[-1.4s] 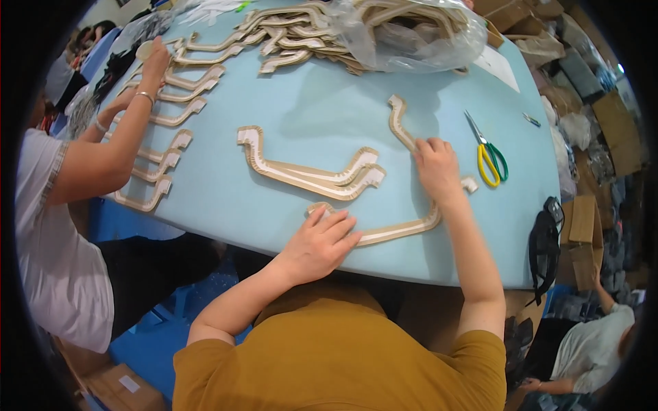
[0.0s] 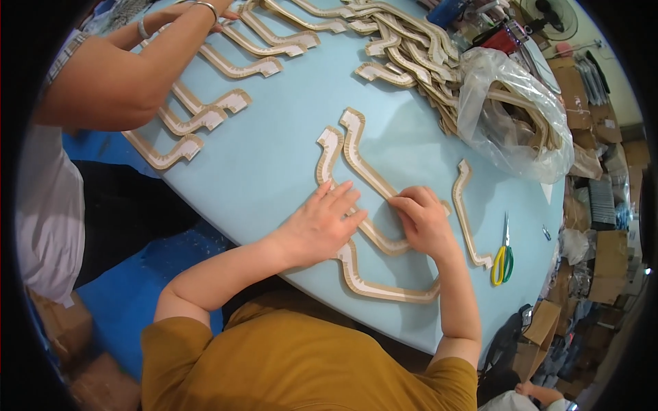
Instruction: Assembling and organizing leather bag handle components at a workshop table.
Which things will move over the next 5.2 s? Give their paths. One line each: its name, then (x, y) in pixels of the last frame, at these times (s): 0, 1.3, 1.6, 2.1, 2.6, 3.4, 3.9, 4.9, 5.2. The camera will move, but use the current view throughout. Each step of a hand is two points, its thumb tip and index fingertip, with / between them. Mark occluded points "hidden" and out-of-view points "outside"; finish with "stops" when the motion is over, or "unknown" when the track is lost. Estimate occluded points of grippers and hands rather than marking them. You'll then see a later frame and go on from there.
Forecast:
tan and white leather handle: (377, 182) (396, 183) (389, 180) (372, 128) (376, 103) stops
tan and white leather handle: (362, 223) (361, 208) (360, 212) (354, 161) (357, 132) (350, 129) (351, 122) stops
tan and white leather handle: (378, 292) (339, 233) (338, 235) (337, 185) (337, 152) (327, 147) (332, 140) (332, 140) (325, 144)
tan and white leather handle: (462, 220) (462, 220) (462, 220) (462, 220) (462, 220) (461, 229) (334, 253) (308, 163) (312, 160)
left hand: (345, 229)/(362, 210) (306, 249)/(318, 217) (349, 238)/(367, 202) (356, 181)/(362, 141) (356, 144)/(363, 106) (357, 133)/(367, 101) (314, 287)/(331, 252) (299, 202)/(302, 156) (382, 189)/(393, 151)
right hand: (404, 212)/(396, 201) (369, 271)/(373, 261) (390, 232)/(405, 208) (372, 166)/(385, 138) (368, 133)/(380, 109) (454, 247)/(467, 235) (346, 272)/(350, 251) (373, 219)/(373, 192) (446, 139)/(443, 130)

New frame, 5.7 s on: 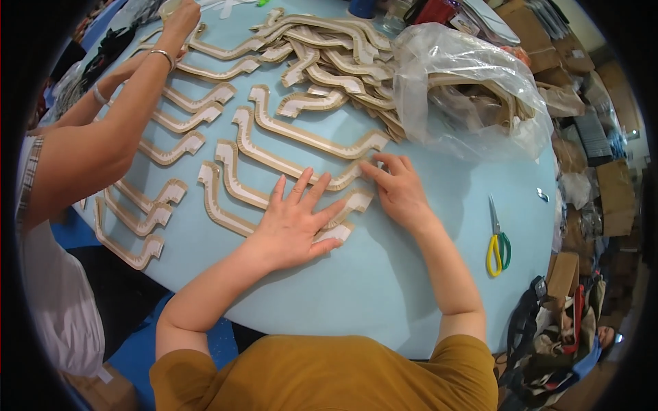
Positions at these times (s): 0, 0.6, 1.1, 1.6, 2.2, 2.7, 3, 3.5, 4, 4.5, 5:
tan and white leather handle: (325, 24) (325, 24) (325, 24) (323, 24) outside (233, 278) (268, 286) (270, 288) (246, 269) stops
clear plastic bag of handles: (470, 92) (471, 87) (491, 85) (484, 92) stops
left hand: (338, 242)/(340, 200) (322, 184)/(319, 142) (311, 129)/(311, 97) (295, 185)/(303, 149) (294, 241)/(289, 201) (227, 295)/(231, 267) (272, 322)/(266, 306) (258, 310)/(265, 287) (246, 297)/(238, 264) (240, 287)/(222, 255) (215, 299)/(213, 288)
right hand: (383, 182)/(363, 166) (399, 113)/(399, 89) (451, 99)/(452, 84) (350, 47)/(356, 32) (391, 15)/(405, 7) (320, 348)/(325, 319) (322, 329)/(322, 313) (330, 325)/(328, 319) (306, 307)/(298, 285) (350, 202)/(349, 184) (346, 29)/(347, 19)

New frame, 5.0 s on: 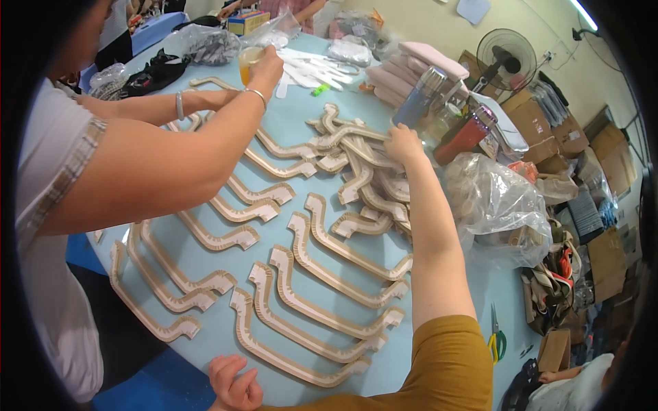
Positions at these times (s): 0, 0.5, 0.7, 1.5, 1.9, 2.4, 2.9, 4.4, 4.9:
tan and white leather handle: (372, 135) (444, 133) (352, 375) outside outside (277, 398) (281, 382) stops
tan and white leather handle: hidden hidden hidden hidden hidden hidden hidden (495, 174) (455, 329)
left hand: (249, 380)/(253, 372) (245, 365)/(243, 347) (261, 408)/(264, 348) outside (284, 408)/(301, 401) (259, 388)/(257, 368) (267, 379)/(257, 350) (257, 368)/(262, 360) (260, 359)/(264, 351)
right hand: (393, 141)/(394, 129) (446, 136)/(457, 130) (352, 359)/(364, 351) outside (353, 399)/(353, 386) (340, 406)/(342, 396) (332, 406)/(334, 394) (486, 120)/(476, 127) (455, 350)/(465, 329)

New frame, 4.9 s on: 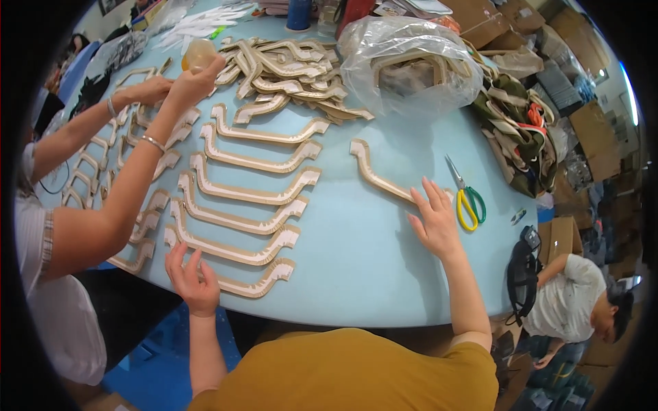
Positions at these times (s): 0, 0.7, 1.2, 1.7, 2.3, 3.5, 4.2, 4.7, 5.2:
tan and white leather handle: (398, 191) (384, 168) (390, 173) (390, 173) (390, 173) (388, 169) (393, 171) stops
tan and white leather handle: hidden hidden (255, 61) (293, 23) (390, 245) (378, 188) stops
tan and white leather handle: hidden hidden hidden hidden hidden (252, 74) (252, 70) (327, 4) (386, 249)
right hand: (411, 217)/(414, 191) (372, 176)/(369, 152) (255, 60)/(268, 58) (270, 16)/(273, 13) (413, 249)/(412, 232) (386, 194)/(395, 174) (253, 83)/(265, 80) outside (393, 254)/(401, 241)

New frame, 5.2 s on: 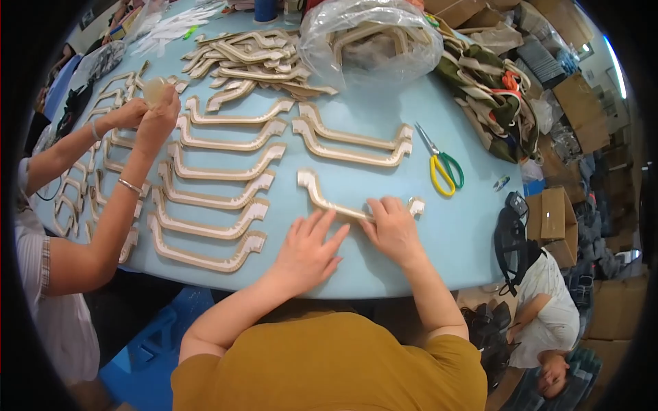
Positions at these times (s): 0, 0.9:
tan and white leather handle: (354, 214) (349, 187)
left hand: (337, 259)/(345, 228) (341, 223)/(336, 187)
right hand: (366, 222)/(373, 208) (378, 215)/(389, 191)

